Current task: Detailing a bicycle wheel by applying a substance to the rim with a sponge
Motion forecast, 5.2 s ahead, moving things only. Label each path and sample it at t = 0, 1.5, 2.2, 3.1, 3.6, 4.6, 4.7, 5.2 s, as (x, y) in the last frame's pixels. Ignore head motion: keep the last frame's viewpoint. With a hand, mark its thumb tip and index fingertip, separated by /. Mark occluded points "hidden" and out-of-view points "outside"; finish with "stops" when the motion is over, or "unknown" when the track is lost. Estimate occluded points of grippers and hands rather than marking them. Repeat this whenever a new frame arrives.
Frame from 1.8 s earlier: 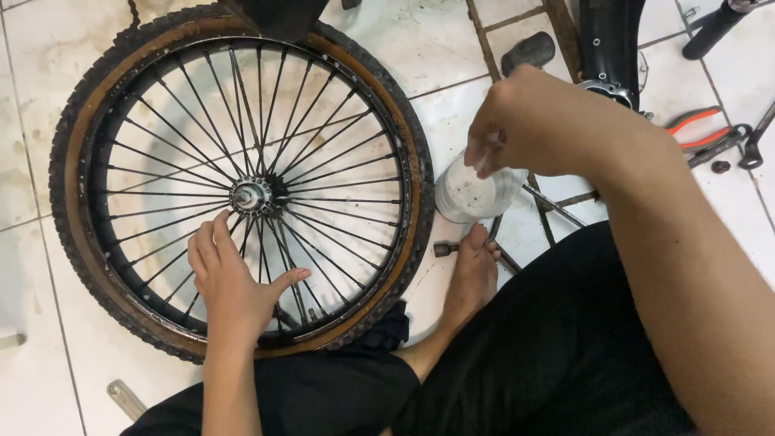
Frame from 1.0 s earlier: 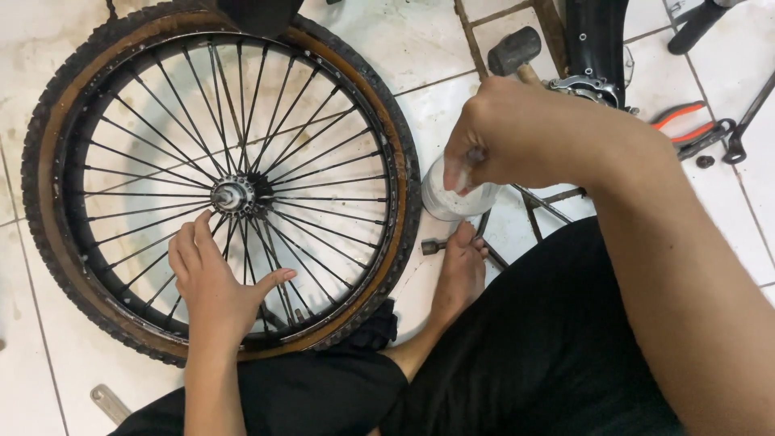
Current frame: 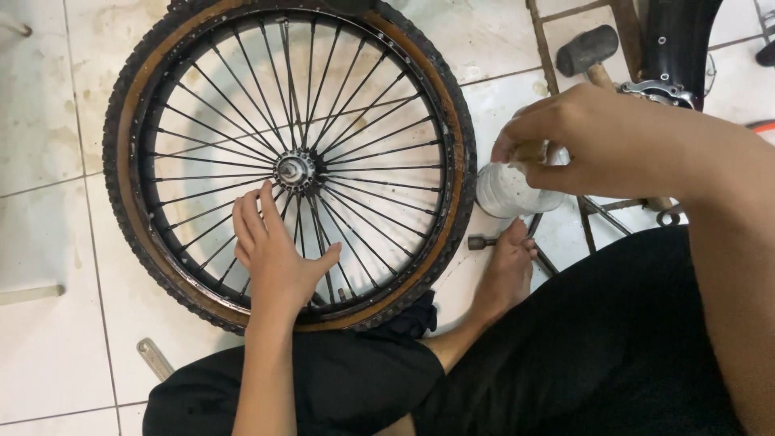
spoked bicycle wheel: (292, 166) (287, 171) (285, 169) (276, 179) (276, 177) (279, 173) stops
small yellow sponge: (518, 161) (421, 185) (426, 213) (424, 228) (430, 216) (419, 229) (429, 214) (424, 212)
left hand: (338, 244)/(267, 184) (364, 235)/(293, 205) (369, 247)/(306, 199) (325, 268)/(275, 205) (322, 262)/(272, 201) (325, 256)/(276, 197) (339, 238)/(278, 199) (357, 246)/(275, 197)
right hand: (524, 176)/(507, 165) (427, 184)/(405, 176) (431, 226)/(422, 211) (428, 239)/(422, 222) (434, 227)/(439, 211) (427, 232)/(420, 230) (432, 218)/(432, 212) (430, 230)/(424, 228)

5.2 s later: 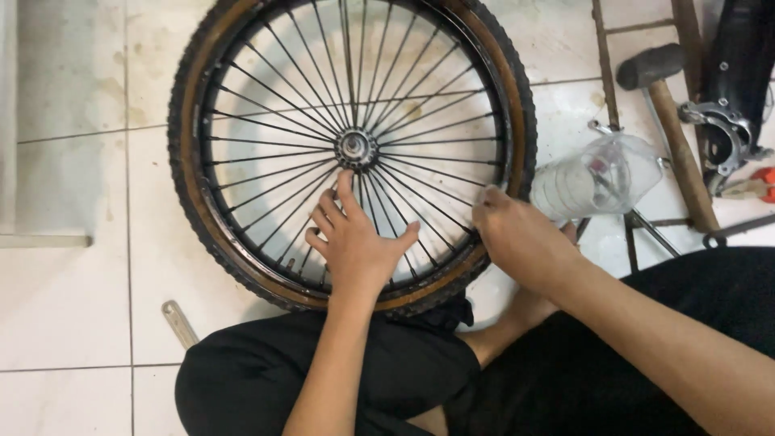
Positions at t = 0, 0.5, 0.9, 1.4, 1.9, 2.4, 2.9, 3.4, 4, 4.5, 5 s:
small yellow sponge: (480, 206) (489, 193) (487, 202) (476, 228) (489, 217) (480, 232) (484, 222) (492, 213) (484, 230) (490, 208) (491, 205)
left hand: (417, 230)/(343, 170) (393, 238)/(340, 174) (380, 235)/(342, 169) (376, 225)/(344, 168) (412, 236)/(363, 174) (399, 244)/(355, 179) (387, 251)/(351, 178) (356, 235)/(342, 181) (362, 221)/(319, 182) (409, 228)/(326, 174) (389, 229)/(325, 184)
right hand: (484, 225)/(477, 222) (503, 217)/(495, 211) (501, 225)/(491, 219) (481, 239)/(486, 231) (487, 223)/(492, 216) (475, 238)/(473, 234) (482, 230)/(482, 225) (488, 220)/(490, 215) (479, 237)/(481, 231) (503, 205)/(503, 214) (492, 208)/(491, 202)

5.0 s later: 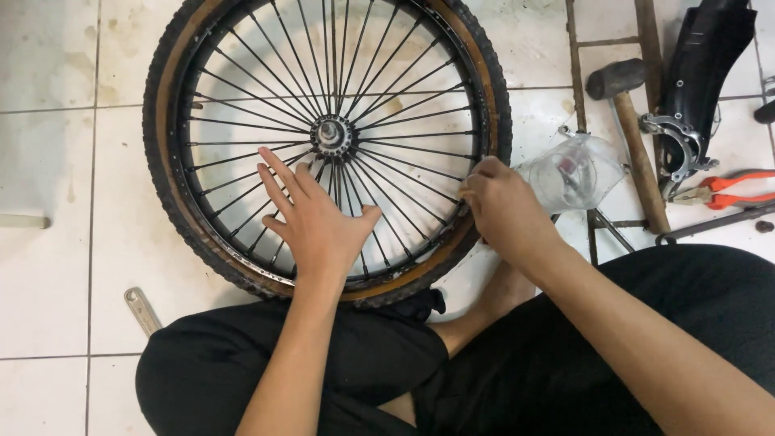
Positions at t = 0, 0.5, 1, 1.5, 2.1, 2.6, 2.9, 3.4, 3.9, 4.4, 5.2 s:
small yellow sponge: (464, 194) (464, 179) (462, 190) (461, 190) (460, 194) (443, 219) (447, 224) (455, 215) (466, 189) (462, 196) (460, 194)
left hand: (364, 214)/(300, 166) (355, 209)/(296, 164) (367, 227)/(292, 163) (359, 220)/(297, 162) (366, 230)/(297, 159) (317, 219)/(289, 146) (303, 216)/(281, 143) (311, 216)/(282, 147) (350, 201)/(271, 147) (368, 210)/(297, 154) (382, 234)/(305, 156)
right hand: (465, 196)/(465, 191) (465, 186)/(464, 182) (455, 195)/(459, 194) (456, 195)/(459, 191) (458, 199)/(459, 199) (438, 224)/(444, 221) (439, 227)/(448, 226) (455, 224)/(456, 223) (464, 194)/(467, 193) (456, 204)/(460, 202) (453, 201)/(463, 203)

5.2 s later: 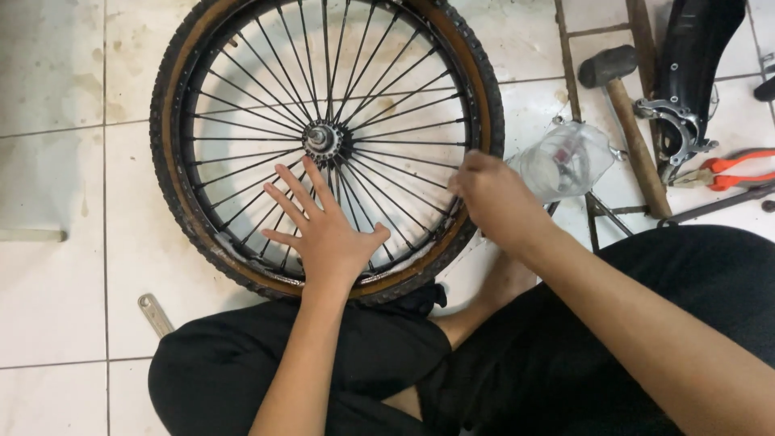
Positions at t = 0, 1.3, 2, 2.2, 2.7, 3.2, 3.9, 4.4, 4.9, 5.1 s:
small yellow sponge: (455, 188) (464, 190) (450, 209) (443, 224) (456, 194) (438, 231) (451, 215) (450, 211) (455, 196) (453, 204)
left hand: (380, 230)/(302, 158) (349, 238)/(309, 155) (333, 236)/(301, 154) (332, 234)/(303, 153) (306, 231)/(296, 148) (361, 206)/(294, 149) (364, 225)/(294, 150) (363, 238)/(311, 162) (342, 246)/(302, 160) (322, 242)/(300, 156)
right hand: (449, 195)/(459, 196) (469, 193)/(465, 191) (454, 220)/(456, 220) (445, 230)/(444, 231) (463, 202)/(460, 199) (440, 233)/(437, 233) (453, 219)/(451, 217) (451, 216)/(450, 213) (454, 199)/(457, 198) (451, 207)/(453, 208)

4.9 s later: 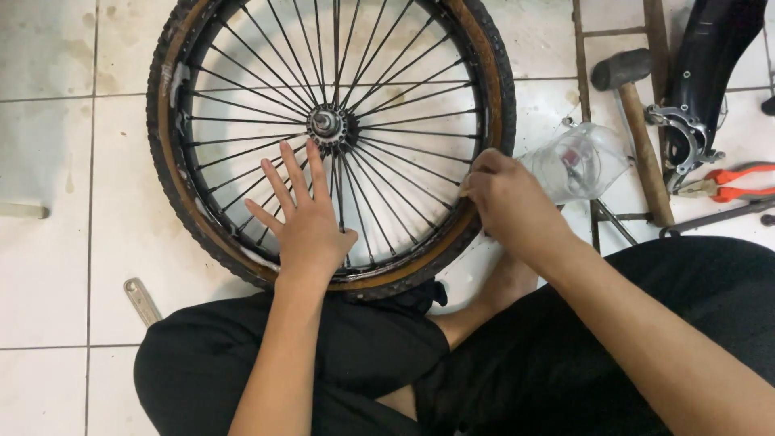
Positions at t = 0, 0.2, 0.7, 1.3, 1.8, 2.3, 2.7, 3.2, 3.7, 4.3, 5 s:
small yellow sponge: (464, 193) (461, 201) (457, 222) (464, 200) (460, 204) (454, 207) (455, 195) (445, 216) (471, 168) (470, 170) (449, 205)
left hand: (343, 239)/(307, 145) (323, 233)/(305, 141) (336, 210)/(322, 142) (378, 204)/(325, 171) (369, 206)/(327, 181) (362, 201)/(324, 183) (356, 200)/(322, 178) (351, 201)/(313, 156) (340, 200)/(308, 153) (325, 200)/(291, 157) (316, 193)/(283, 156)
right hand: (463, 196)/(466, 195) (460, 204)/(461, 205) (454, 227)/(452, 226) (467, 208)/(470, 204) (459, 212)/(465, 210) (453, 213)/(456, 212) (453, 202)/(451, 203) (442, 223)/(445, 222) (471, 174)/(472, 176) (470, 183)/(473, 185) (448, 215)/(447, 215)

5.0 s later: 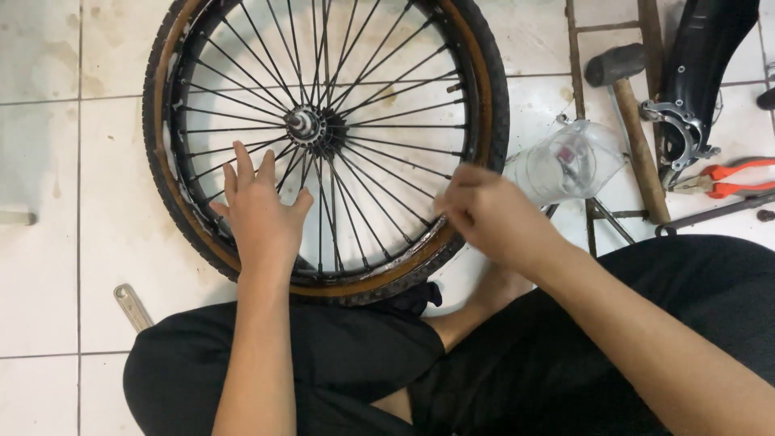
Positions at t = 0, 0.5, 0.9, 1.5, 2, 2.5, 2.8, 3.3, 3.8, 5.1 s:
small yellow sponge: (440, 206) (462, 183) (440, 214) (454, 194) (461, 188) (443, 211) (440, 224) (436, 210) (447, 192) (441, 213)
left hand: (303, 196)/(269, 158) (360, 201)/(265, 157) (359, 202)/(274, 156) (366, 215)/(275, 151) (372, 227)/(291, 146) (352, 228)/(291, 138) (339, 230)/(290, 133) (310, 221)/(278, 132) (307, 212)/(274, 143) (379, 218)/(285, 159)
right hand: (438, 217)/(438, 217) (465, 188)/(466, 190) (444, 227)/(441, 224) (456, 203)/(458, 206) (459, 196)/(464, 200) (442, 218)/(446, 218) (442, 227)/(442, 225) (438, 220)/(439, 222) (447, 198)/(450, 197) (439, 218)/(441, 217)

